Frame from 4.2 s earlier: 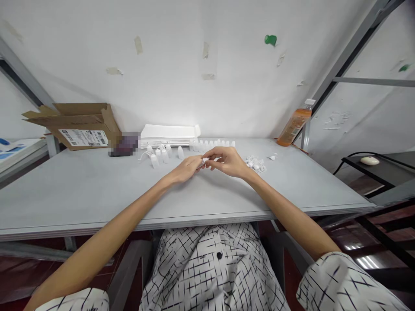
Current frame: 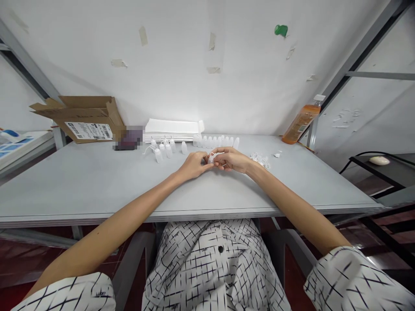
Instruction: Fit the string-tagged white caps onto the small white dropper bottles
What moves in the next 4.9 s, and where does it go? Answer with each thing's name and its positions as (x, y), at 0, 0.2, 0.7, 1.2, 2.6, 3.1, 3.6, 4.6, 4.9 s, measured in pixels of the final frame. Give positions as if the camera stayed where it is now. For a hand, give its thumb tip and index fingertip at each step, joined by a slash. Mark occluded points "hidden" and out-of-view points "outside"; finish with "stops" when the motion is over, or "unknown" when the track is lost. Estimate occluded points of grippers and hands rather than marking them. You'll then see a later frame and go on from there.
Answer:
left hand: (214, 164)/(207, 166) (214, 164)/(208, 166) (214, 165)/(207, 166) (214, 165)/(208, 166) (215, 164)/(207, 166) (215, 158)/(212, 157) (209, 152)/(210, 160) (206, 158)/(209, 165) (206, 156)/(206, 165)
right hand: (215, 163)/(212, 157) (214, 162)/(211, 157) (213, 162)/(211, 156) (211, 161)/(211, 156) (212, 162)/(211, 156) (211, 149)/(215, 152) (209, 152)/(212, 153) (210, 160)/(206, 161) (212, 159)/(206, 160)

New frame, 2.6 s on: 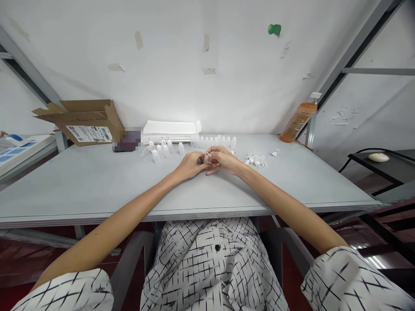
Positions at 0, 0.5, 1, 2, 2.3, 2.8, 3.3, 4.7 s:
left hand: (212, 164)/(204, 165) (211, 157)/(208, 157) (206, 152)/(207, 159) (203, 157)/(206, 164) (202, 156)/(204, 165) (205, 153)/(207, 158) (204, 152)/(207, 150) (208, 157)/(209, 151)
right hand: (208, 161)/(207, 155) (207, 148)/(211, 151) (205, 151)/(208, 153) (206, 159)/(202, 160) (208, 158)/(203, 160) (209, 154)/(205, 155) (208, 153)/(206, 152) (208, 143)/(210, 149)

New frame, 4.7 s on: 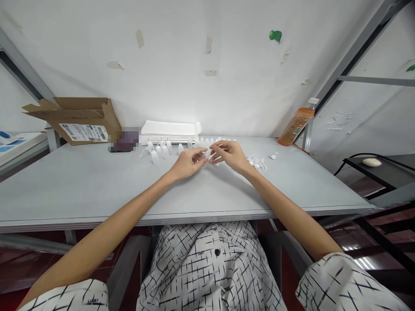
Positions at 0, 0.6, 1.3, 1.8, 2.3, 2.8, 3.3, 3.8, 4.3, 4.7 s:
white cap with string tag: (209, 151) (209, 150) (216, 163) (216, 149) (213, 155) (213, 155) (212, 156) stops
right hand: (209, 146)/(211, 151) (209, 153)/(210, 151) (217, 164)/(216, 165) (214, 152)/(214, 152) (212, 157)/(209, 156) (210, 157)/(212, 160) (210, 154)/(219, 165) (210, 159)/(213, 164) (210, 161)/(208, 164) (211, 160)/(208, 157)

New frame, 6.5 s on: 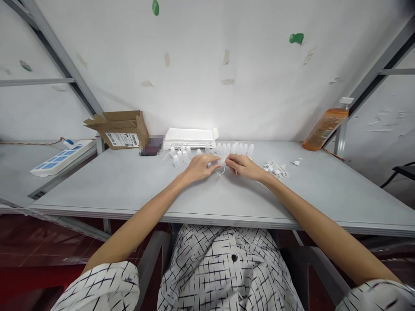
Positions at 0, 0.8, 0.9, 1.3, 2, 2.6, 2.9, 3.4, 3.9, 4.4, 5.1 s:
small white dropper bottle: (220, 163) (219, 160) (220, 160) (221, 160) (221, 162) (221, 160) (220, 156) (216, 154) (215, 156) (217, 157) (220, 157)
white cap with string tag: (225, 162) (225, 159) (226, 159) (225, 159) (226, 160) (226, 159) (226, 155) (221, 151) (219, 154) (222, 155) (225, 155)
left hand: (220, 166)/(221, 161) (221, 164)/(221, 159) (221, 164)/(221, 159) (221, 163)/(221, 158) (220, 165)/(222, 161) (222, 162)/(222, 158) (220, 158)/(219, 155) (216, 157)/(217, 149) (215, 159)/(217, 152) (219, 161)/(217, 156) (228, 160)/(225, 155)
right hand: (225, 161)/(228, 168) (223, 160)/(225, 164) (223, 160)/(227, 166) (223, 159)/(230, 167) (224, 162)/(229, 168) (223, 155)/(235, 166) (226, 149)/(228, 162) (227, 158)/(223, 152) (219, 161)/(217, 162) (225, 151)/(225, 156) (229, 148)/(229, 155)

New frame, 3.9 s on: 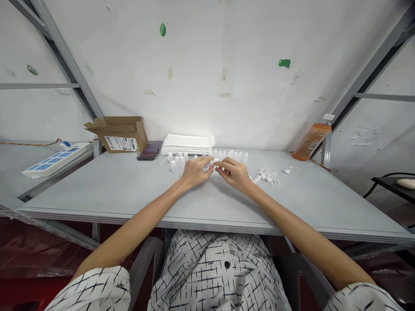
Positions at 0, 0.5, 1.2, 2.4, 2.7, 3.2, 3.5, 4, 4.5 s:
left hand: (212, 165)/(214, 159) (215, 167)/(213, 163) (223, 167)/(221, 162) (219, 167)/(223, 162) stops
right hand: (216, 168)/(213, 169) (221, 159)/(221, 163) (225, 156)/(225, 162) (225, 159)/(228, 166) stops

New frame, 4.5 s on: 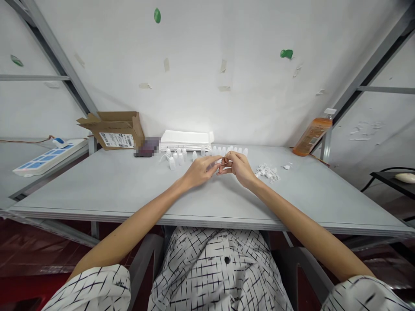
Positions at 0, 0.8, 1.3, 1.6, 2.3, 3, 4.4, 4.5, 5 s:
left hand: (219, 164)/(223, 160) (214, 162)/(216, 158) (214, 162)/(216, 162) (214, 162)/(216, 163) (215, 163)/(218, 163) (213, 161)/(215, 161) (214, 164)/(216, 164) (214, 164)/(215, 166) (214, 166)/(212, 169)
right hand: (224, 157)/(228, 164) (225, 152)/(224, 155) (222, 155)/(222, 158) (222, 155)/(222, 159) (220, 159)/(221, 163) (220, 157)/(221, 163) (220, 157)/(220, 163) (220, 157)/(219, 164) (218, 160)/(219, 167)

